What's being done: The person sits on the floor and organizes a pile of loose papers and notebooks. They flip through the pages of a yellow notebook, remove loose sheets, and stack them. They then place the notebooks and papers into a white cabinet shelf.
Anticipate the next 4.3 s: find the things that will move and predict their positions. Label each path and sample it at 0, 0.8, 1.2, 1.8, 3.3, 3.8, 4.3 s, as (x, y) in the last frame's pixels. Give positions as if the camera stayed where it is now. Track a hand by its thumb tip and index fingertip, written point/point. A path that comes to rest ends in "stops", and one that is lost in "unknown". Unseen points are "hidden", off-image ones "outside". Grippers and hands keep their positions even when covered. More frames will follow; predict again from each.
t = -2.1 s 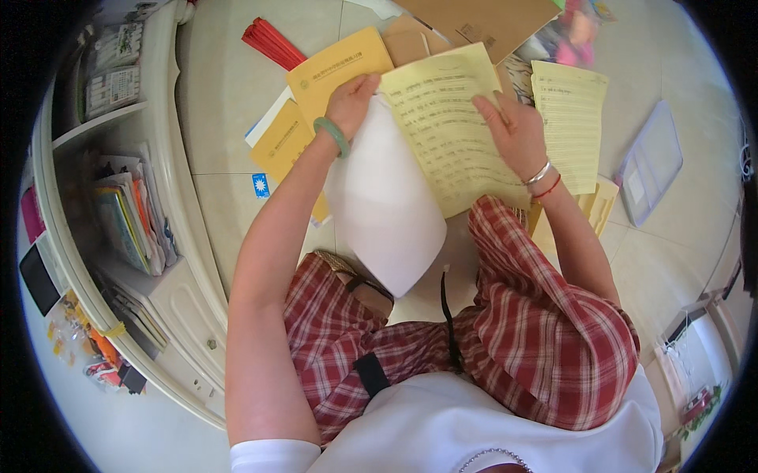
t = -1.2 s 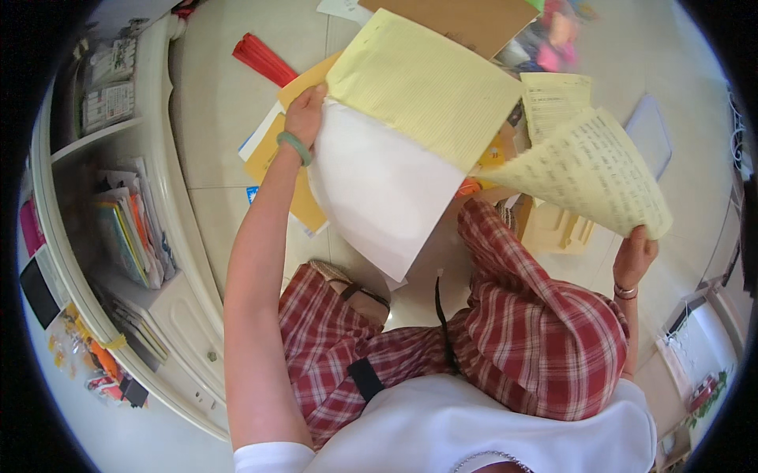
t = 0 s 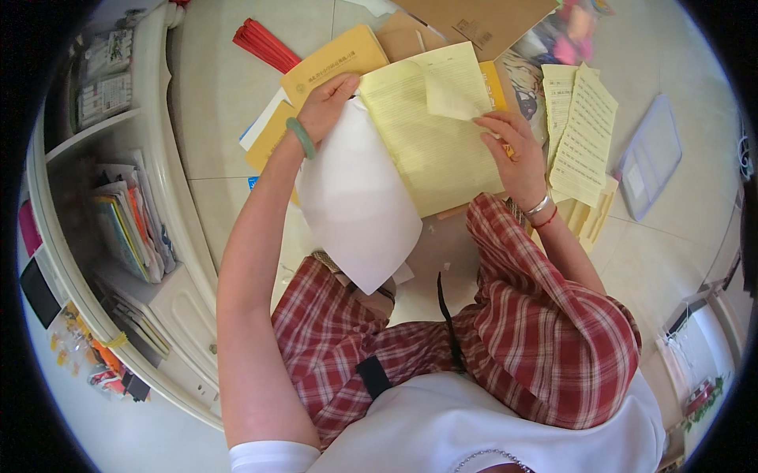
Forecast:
white and blue notebook with yellow pages: (393, 156) (395, 152) (400, 156) (402, 126) (402, 157) (397, 156) (395, 137)
yellow lined sheet: (432, 130) (434, 126) (407, 145) (583, 171) (583, 136) stops
yellow lined sheet: hidden hidden (448, 103) (436, 74) (438, 122) (433, 121) (514, 140)
left hand: (356, 77)/(366, 82) (356, 70)/(367, 78) (361, 73)/(370, 79) (330, 66)/(337, 69) (364, 90)/(371, 69) (350, 85)/(357, 86) (331, 75)/(337, 81)
right hand: (490, 132)/(488, 116) (473, 160)/(468, 145) (457, 199)/(451, 185) (624, 204)/(620, 192) (489, 143)/(485, 131) (475, 156)/(477, 150) (547, 180)/(551, 192)

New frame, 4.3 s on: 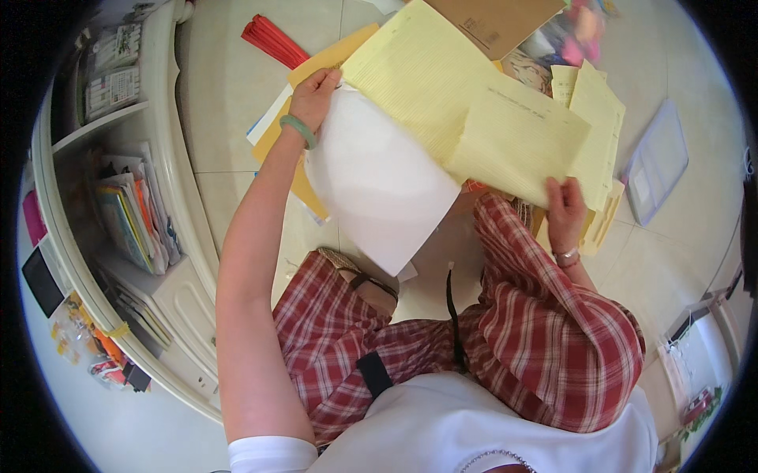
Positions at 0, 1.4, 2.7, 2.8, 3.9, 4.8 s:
white and blue notebook with yellow pages: (400, 136) (412, 113) (396, 236) (391, 236) (404, 202) (426, 96)
yellow lined sheet: (519, 140) (587, 129) stops
left hand: (336, 74)/(342, 79) (367, 85)/(354, 95) (399, 143)/(406, 147) (402, 142)/(409, 146) (346, 134)/(365, 150) (307, 143)/(309, 138)
right hand: (552, 181)/(555, 193) (503, 87)/(482, 85) (428, 129)/(423, 120) (428, 130)/(423, 121) (470, 158)/(464, 133) (461, 82)/(456, 78)

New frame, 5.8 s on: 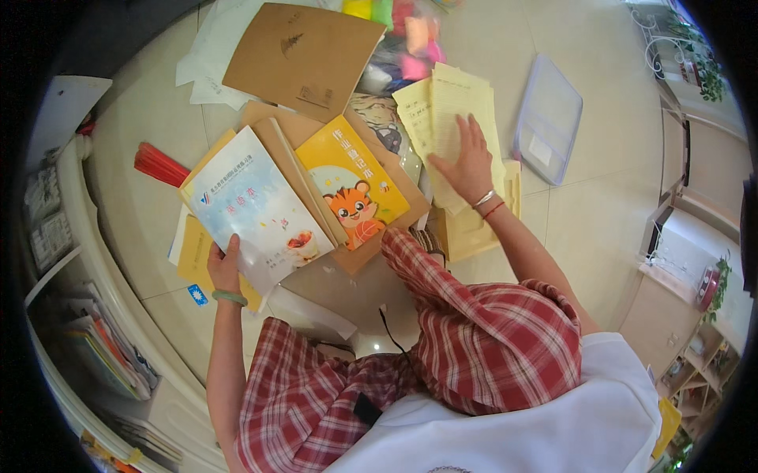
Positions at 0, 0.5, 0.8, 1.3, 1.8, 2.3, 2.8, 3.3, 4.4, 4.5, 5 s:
white and blue notebook with yellow pages: (258, 210) (254, 212) (258, 210) (261, 207) (320, 201) (254, 252) (259, 250) (225, 278) hidden hidden hidden
yellow lined sheet: (464, 124) (479, 136) (475, 133) (475, 133) (475, 133) (475, 133) (475, 133) (475, 133) (475, 133) (475, 133) hidden
yellow sheet with short handwritten lines: (415, 118) (438, 127) (433, 117) (433, 117) (433, 117) (433, 117) hidden hidden hidden hidden hidden
yellow notebook with cartoon tiger: (352, 182) (352, 182) (352, 182) (352, 182) (352, 182) (352, 182) (352, 182) (352, 182) (345, 188) (347, 190) (212, 319)
mustard yellow exercise book: (206, 160) (204, 159) (209, 157) (210, 167) (306, 108) (206, 209) (211, 202) (194, 243) (187, 281) (191, 275) (185, 285)
brown notebook with handwritten title: (296, 171) (296, 171) (296, 171) (296, 171) (296, 171) (303, 161) (307, 156) (267, 217) (236, 302) (240, 298) (235, 307)
left hand: (235, 236)/(230, 230) (232, 242)/(226, 237) (238, 243)/(227, 242) (244, 249)/(233, 243) (295, 266)/(277, 255) (237, 270)/(242, 256) (242, 262)/(248, 250) (206, 286)/(233, 255) (223, 318)/(222, 305) (228, 312)/(224, 303) (255, 305)/(248, 277)
right hand: (438, 156)/(462, 117) (501, 144)/(506, 123) (514, 199)/(524, 188) (402, 131)/(404, 96) (355, 184)/(346, 157) (323, 184)/(331, 161) (291, 169)/(296, 155) (267, 207)/(268, 191) (362, 141)/(338, 114) (362, 143)/(342, 118) (214, 241)/(208, 228)

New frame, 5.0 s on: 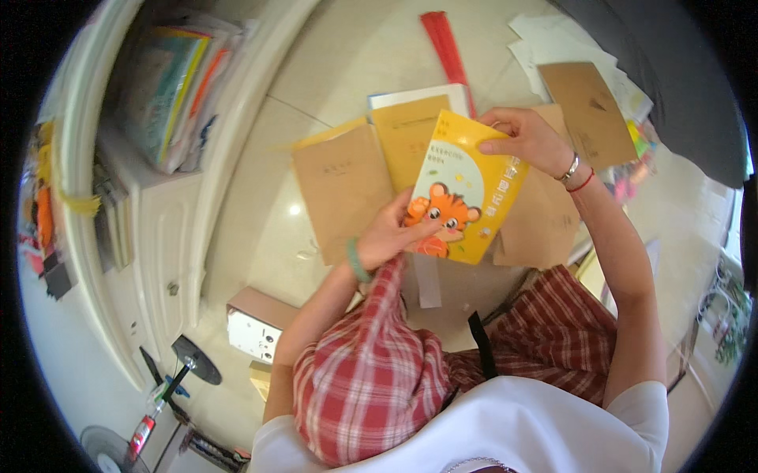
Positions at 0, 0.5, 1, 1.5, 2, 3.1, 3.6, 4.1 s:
yellow notebook with cartoon tiger: (459, 189) (313, 156) (143, 99) (150, 80) (187, 5) (386, 59) outside outside
left hand: (432, 215)/(434, 190) (340, 220)/(345, 204) (141, 132)/(150, 131) (140, 112)/(149, 115) (165, 20)/(175, 19) (322, 42)/(313, 42) (272, 29)/(293, 27) (217, 8)/(227, 5)
right hand: (486, 144)/(476, 129) (384, 160)/(377, 135) (399, 131)/(387, 128) (415, 129)/(404, 129) (436, 130)/(426, 130) (421, 104)/(421, 79) (364, 31)/(363, 3) (440, 127)/(434, 118)

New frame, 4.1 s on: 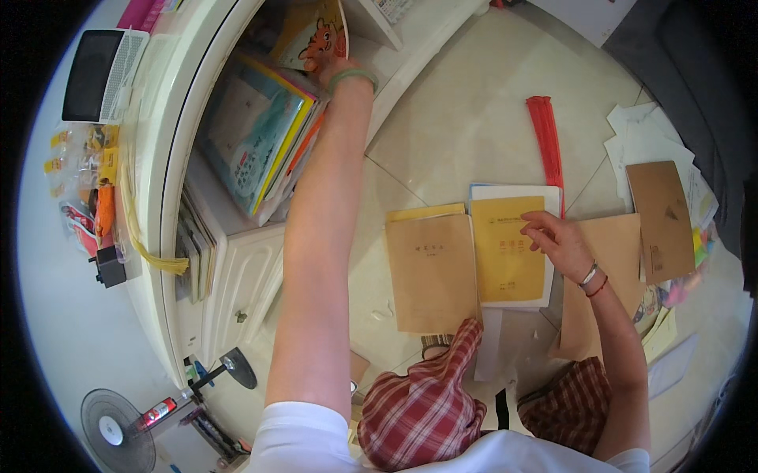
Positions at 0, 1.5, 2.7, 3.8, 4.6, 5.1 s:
plain brown cover sheet: (604, 278) (604, 278) (522, 252) (488, 266) stops
brown drawing book with printed title: hidden hidden (588, 293) (549, 289) (558, 274) (589, 285)
left hand: (315, 50)/(326, 47) (386, 78)/(392, 70) (493, 263)/(490, 257) (533, 284)/(541, 286) (563, 282)/(567, 290) (571, 274)/(575, 280)
right hand: (532, 232)/(528, 220) (572, 234)/(570, 234) (620, 304)/(624, 313) (572, 366)/(578, 362) (626, 286)/(573, 275) (627, 293)/(606, 282)

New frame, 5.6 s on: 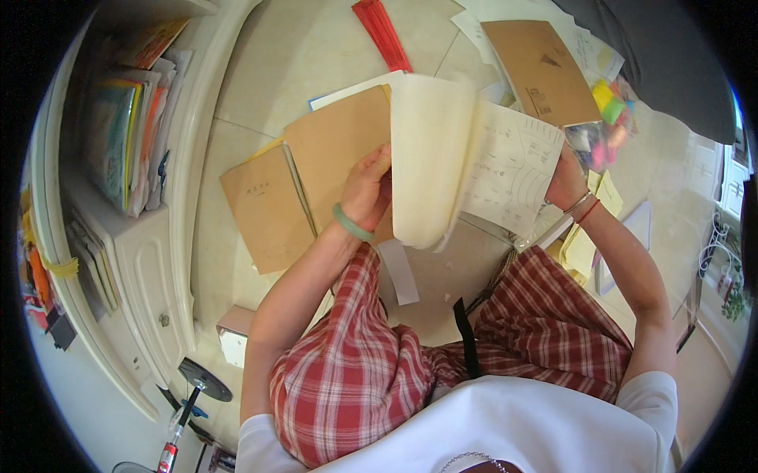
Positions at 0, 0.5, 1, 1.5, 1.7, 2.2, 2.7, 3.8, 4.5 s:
brown notebook with handwritten title: (267, 208) (271, 211) (276, 216) (254, 233) (291, 215) (448, 294) (391, 188) (493, 116) (401, 150)
plain brown cover sheet: (340, 156) (340, 156) (340, 156) (340, 156) (340, 156) (340, 156) (340, 156) (349, 141) (444, 255)
brown drawing book with printed title: (471, 163) (475, 147) (456, 146) (532, 129) (516, 136) stops
left hand: (393, 145)/(409, 145) (255, 192)/(230, 192) (264, 224)/(256, 214) (244, 251)/(229, 244) (275, 254)/(253, 235) (394, 295)/(398, 290) (365, 196)/(357, 180) (286, 179)/(283, 167) (339, 173)/(333, 151)
right hand: (558, 130)/(521, 130) (578, 125)/(563, 125) (423, 209)/(420, 208) (461, 173)/(452, 159) (412, 191)/(400, 150) (427, 186)/(414, 140) (466, 150)/(434, 160) (530, 122)/(518, 117) (461, 147)/(442, 131)

